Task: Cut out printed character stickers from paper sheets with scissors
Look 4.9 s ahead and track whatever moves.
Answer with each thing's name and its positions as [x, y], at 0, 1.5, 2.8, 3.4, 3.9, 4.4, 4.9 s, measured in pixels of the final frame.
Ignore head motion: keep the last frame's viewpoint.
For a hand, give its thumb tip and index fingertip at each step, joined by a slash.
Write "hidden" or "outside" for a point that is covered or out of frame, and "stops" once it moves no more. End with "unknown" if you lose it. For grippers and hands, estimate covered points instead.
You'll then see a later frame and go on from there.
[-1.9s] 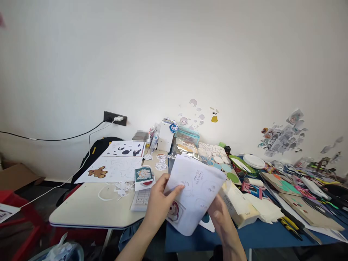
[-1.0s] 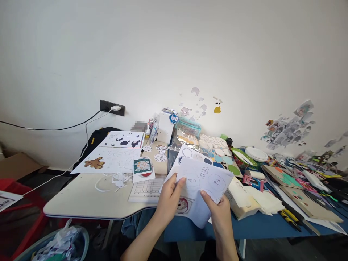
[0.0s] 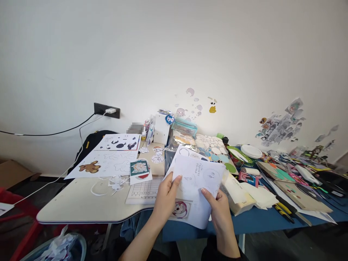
folded white paper sheet with printed characters: [194, 191] [175, 214] [160, 190] [162, 187] [160, 183] [162, 185] [123, 191]
left hand: [182, 175]/[185, 178] [170, 183]/[172, 186] [148, 172]/[150, 169] [150, 168]/[152, 165] [148, 166]/[150, 164] [149, 169]/[152, 165] [155, 191]/[157, 185]
right hand: [203, 187]/[201, 184] [209, 168]/[206, 177] [185, 184]/[186, 195] [185, 195]/[186, 207] [184, 205]/[181, 212] [186, 214]/[183, 221] [201, 205]/[195, 206]

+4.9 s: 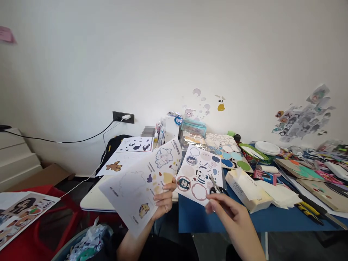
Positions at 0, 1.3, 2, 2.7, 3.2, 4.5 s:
folded white paper sheet with printed characters: [142, 185] [174, 175] [175, 173] [181, 178] [190, 189] hidden
black-handled scissors: [215, 186] [216, 188] [236, 231] [221, 228] [213, 239] [216, 246]
left hand: [169, 185]/[171, 179] [167, 173]/[159, 167] [170, 176]/[166, 169] [174, 177]/[169, 171] [211, 190]/[210, 182] unknown
right hand: [212, 196]/[206, 198] [223, 191]/[221, 187] [252, 234]/[224, 227] [224, 221]/[209, 226] [219, 234]/[209, 233] [220, 240]/[211, 237]

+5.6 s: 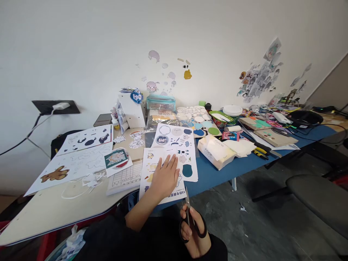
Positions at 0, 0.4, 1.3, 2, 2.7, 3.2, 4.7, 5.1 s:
folded white paper sheet with printed characters: hidden hidden [160, 176] [160, 178] [160, 178] [158, 181] [154, 239] outside
black-handled scissors: [190, 214] [188, 213] [190, 209] [190, 209] [190, 208] [187, 216] [233, 228] [247, 251]
right hand: [191, 208]/[183, 209] [189, 206]/[182, 207] [191, 201]/[184, 204] [193, 202]/[184, 206] [193, 200]/[184, 205] [187, 210]/[180, 220] outside outside

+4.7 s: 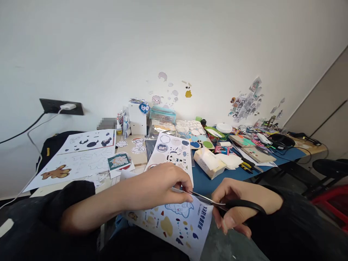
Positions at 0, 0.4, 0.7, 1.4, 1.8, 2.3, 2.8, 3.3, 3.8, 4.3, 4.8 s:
folded white paper sheet with printed characters: [170, 217] [177, 229] [174, 231] [177, 195] [164, 150] [155, 152] [140, 137] [146, 184] [151, 165] [138, 155] [131, 147]
black-handled scissors: [226, 206] [234, 214] [236, 215] [229, 190] [206, 187] [183, 189] [202, 186] [190, 176] [187, 171] [189, 179] [198, 181]
left hand: [192, 200]/[189, 201] [198, 210]/[193, 214] [199, 210]/[194, 214] [174, 166]/[169, 136] [157, 162]/[158, 155] [142, 157]/[139, 142] [133, 153]/[131, 146] [137, 159]/[133, 161] [114, 152]/[132, 146] [131, 152]/[136, 148] [132, 152]/[133, 149]
right hand: [223, 228]/[222, 230] [233, 242]/[232, 245] [233, 244]/[232, 243] [219, 206]/[218, 208] [186, 183]/[185, 184] [187, 184]/[169, 184] [200, 183]/[190, 185] [181, 173]/[179, 178] [176, 166]/[183, 167] [181, 186]/[180, 172] [191, 189]/[186, 166]

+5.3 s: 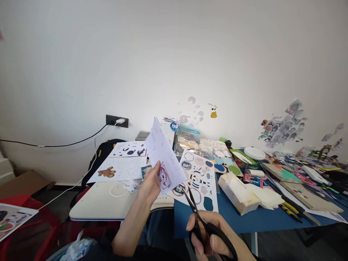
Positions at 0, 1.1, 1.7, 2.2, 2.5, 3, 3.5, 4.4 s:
folded white paper sheet with printed characters: [164, 157] [167, 164] [164, 165] [163, 164] [158, 159] [159, 161] [162, 164] [166, 168]
black-handled scissors: [201, 223] [203, 210] [202, 206] [208, 212] [210, 217] [213, 227] [213, 229] [209, 218]
left hand: [161, 163]/[164, 159] [166, 175]/[161, 163] [164, 177]/[155, 159] [160, 177]/[161, 170] [158, 176]/[159, 169] [156, 176]/[158, 165] [160, 178]/[161, 172] [167, 185]/[168, 178]
right hand: [208, 231]/[187, 228] [206, 207]/[187, 208] [205, 201]/[186, 207] [213, 211]/[192, 215] [213, 226]/[193, 222] [227, 242]/[198, 244] [223, 241]/[198, 235] [211, 234]/[193, 221]

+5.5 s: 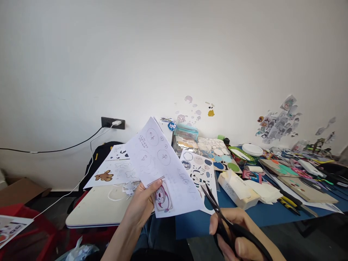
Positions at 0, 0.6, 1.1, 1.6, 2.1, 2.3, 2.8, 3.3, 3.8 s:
black-handled scissors: [225, 223] [223, 226] [212, 232] [208, 220] [210, 221] [210, 221] [211, 219] [214, 214] [209, 210]
right hand: [232, 234]/[209, 228] [232, 239]/[209, 230] [222, 242]/[202, 243] [211, 229]/[193, 232] [212, 227]/[195, 232] [211, 229]/[194, 231] [214, 226]/[198, 234] [217, 217]/[197, 222] [215, 220]/[193, 218]

